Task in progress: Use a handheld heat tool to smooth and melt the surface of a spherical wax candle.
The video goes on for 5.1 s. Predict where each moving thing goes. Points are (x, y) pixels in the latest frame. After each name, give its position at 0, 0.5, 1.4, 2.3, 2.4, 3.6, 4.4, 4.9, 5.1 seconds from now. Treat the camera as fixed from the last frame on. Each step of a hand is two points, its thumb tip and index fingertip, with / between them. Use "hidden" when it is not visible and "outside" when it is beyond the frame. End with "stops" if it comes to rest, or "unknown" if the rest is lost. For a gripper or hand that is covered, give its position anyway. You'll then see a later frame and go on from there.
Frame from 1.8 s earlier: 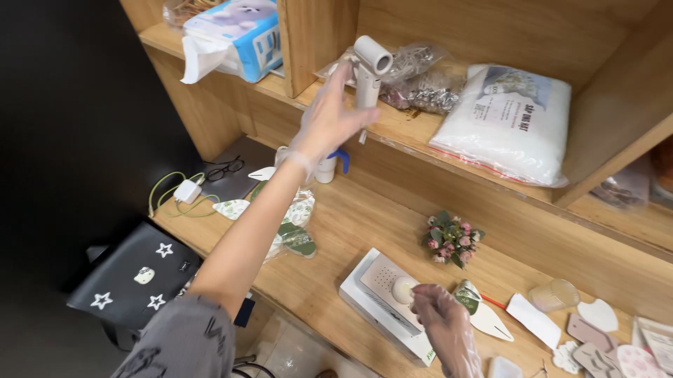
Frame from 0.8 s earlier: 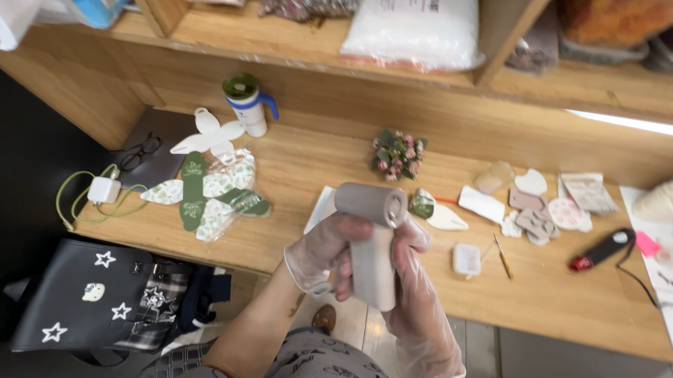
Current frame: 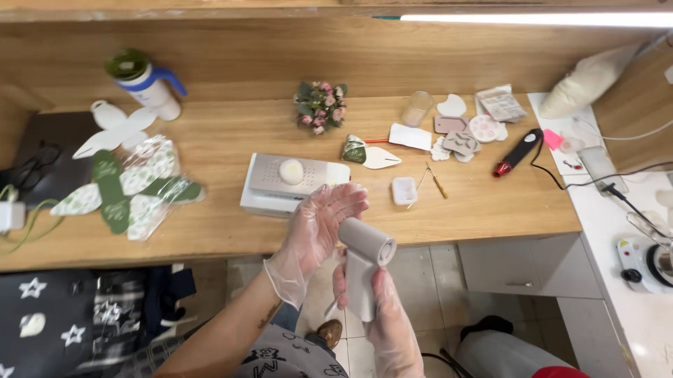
grey-white handheld blower tool: (364, 265) (348, 212) (282, 217) (295, 228) (292, 228) (301, 236) (274, 233) (283, 234) (291, 230)
left hand: (325, 186)/(350, 187) (337, 155)/(361, 159) (263, 168)/(286, 168) (283, 168)/(307, 172) (284, 169)/(307, 174) (284, 173)/(310, 186) (282, 251)/(299, 206) (277, 233)/(306, 199) (286, 232)/(310, 187)
right hand: (378, 270)/(342, 250) (329, 222)/(330, 223) (297, 223)/(281, 221) (310, 228)/(293, 216) (312, 228)/(289, 217) (306, 237)/(290, 229) (267, 261)/(277, 236) (273, 259)/(286, 231) (282, 250)/(290, 228)

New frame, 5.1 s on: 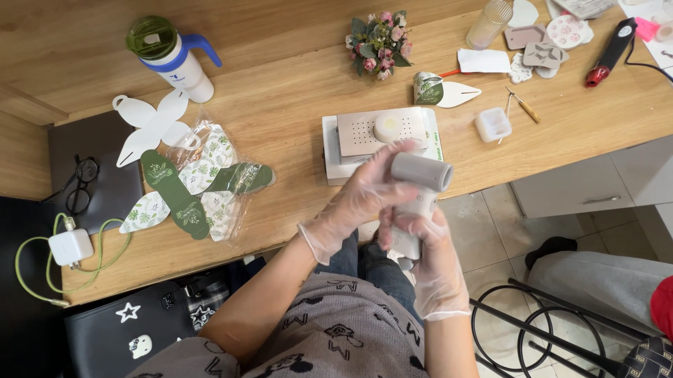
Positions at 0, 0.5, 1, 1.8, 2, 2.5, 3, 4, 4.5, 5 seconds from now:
grey-white handheld blower tool: (416, 197) (436, 183) (437, 193) (428, 176) (417, 182) (442, 179) (437, 181) (454, 160) (438, 158) (449, 152)
left hand: (424, 201)/(419, 142) (380, 155)/(365, 113) (382, 151)/(384, 109) (390, 144)/(379, 99) (359, 128)/(358, 104) (358, 166)/(355, 141) (395, 150)/(378, 101) (400, 143)/(386, 111) stops
right hand: (400, 220)/(397, 194) (412, 204)/(416, 184) (417, 212)/(416, 190) (409, 201)/(411, 178) (397, 208)/(402, 182) (417, 205)/(422, 191) (414, 206)/(415, 192) (433, 189)/(435, 171) (417, 185)/(416, 173) (427, 177)/(425, 170)

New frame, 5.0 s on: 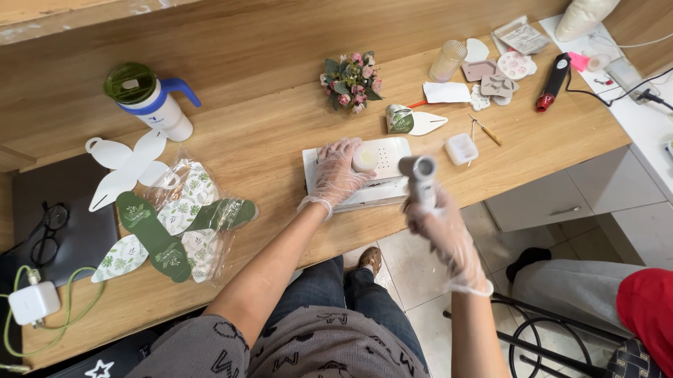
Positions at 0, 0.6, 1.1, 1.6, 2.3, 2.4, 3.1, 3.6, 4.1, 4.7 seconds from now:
grey-white handheld blower tool: (421, 183) (427, 182) (421, 166) (416, 188) (417, 195) (401, 198) (410, 197) (416, 162) (375, 160) (388, 129)
right hand: (403, 208)/(401, 201) (409, 210)/(408, 196) (402, 194)/(406, 178) (401, 218)/(402, 199) (396, 221)/(400, 201) (385, 229)/(386, 206) (392, 225)/(393, 203) (402, 189)/(404, 174) (375, 192)/(375, 181) (391, 153)/(392, 149)

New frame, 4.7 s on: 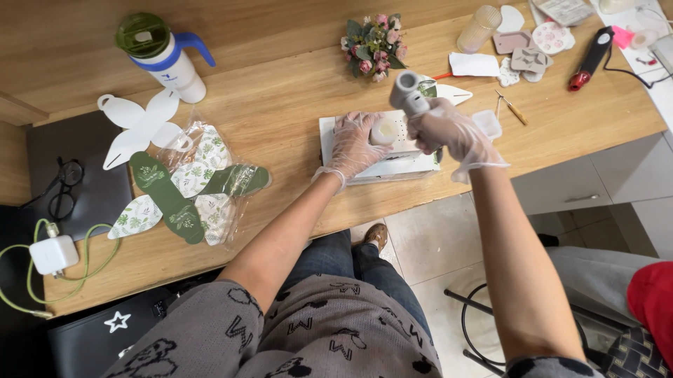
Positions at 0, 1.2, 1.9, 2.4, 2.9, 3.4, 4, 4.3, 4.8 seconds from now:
grey-white handheld blower tool: (410, 99) (437, 167) (437, 171) (451, 166) (432, 163) (417, 126) (450, 137) (398, 112) (444, 158)
right hand: (412, 125)/(413, 121) (419, 200)/(421, 178) (417, 197)/(420, 176) (428, 194)/(434, 171) (417, 194)/(415, 178) (399, 153)/(403, 141) (430, 162)/(432, 155) (391, 147)/(393, 129) (436, 187)/(434, 169)

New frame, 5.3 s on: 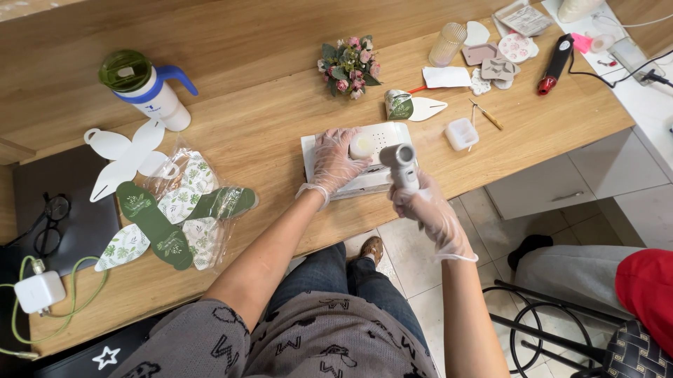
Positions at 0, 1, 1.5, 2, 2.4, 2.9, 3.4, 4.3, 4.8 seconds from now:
grey-white handheld blower tool: (402, 168) (403, 160) (409, 163) (413, 163) (421, 163) (397, 138) (420, 156) (408, 157) (406, 161)
right hand: (394, 200)/(394, 181) (393, 192)/(393, 172) (399, 195)/(396, 175) (401, 195)/(398, 176) (403, 193)/(402, 175) (382, 171)/(386, 152) (403, 186)/(404, 166) (397, 189)/(392, 178) (392, 191)/(388, 179)

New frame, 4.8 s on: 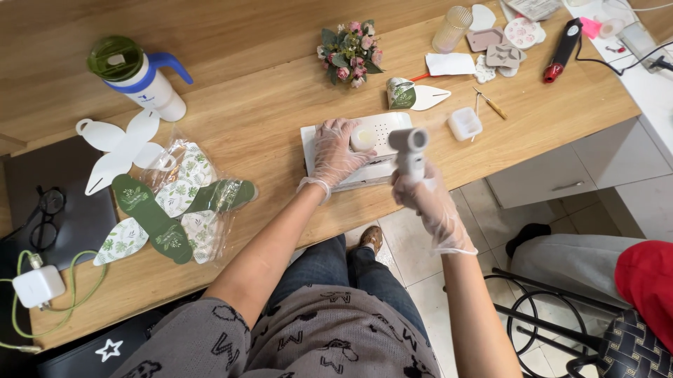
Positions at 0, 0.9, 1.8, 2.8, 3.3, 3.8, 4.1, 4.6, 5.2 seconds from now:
grey-white handheld blower tool: (409, 153) (412, 154) (420, 165) (412, 153) (422, 149) (423, 152) (420, 153) (402, 167) (426, 170)
right hand: (394, 184)/(390, 172) (396, 187)/(397, 167) (402, 196)/(400, 174) (398, 180)/(396, 170) (404, 177)/(404, 167) (404, 179)/(407, 169) (404, 183)/(408, 169) (382, 195)/(387, 180) (413, 200)/(415, 188)

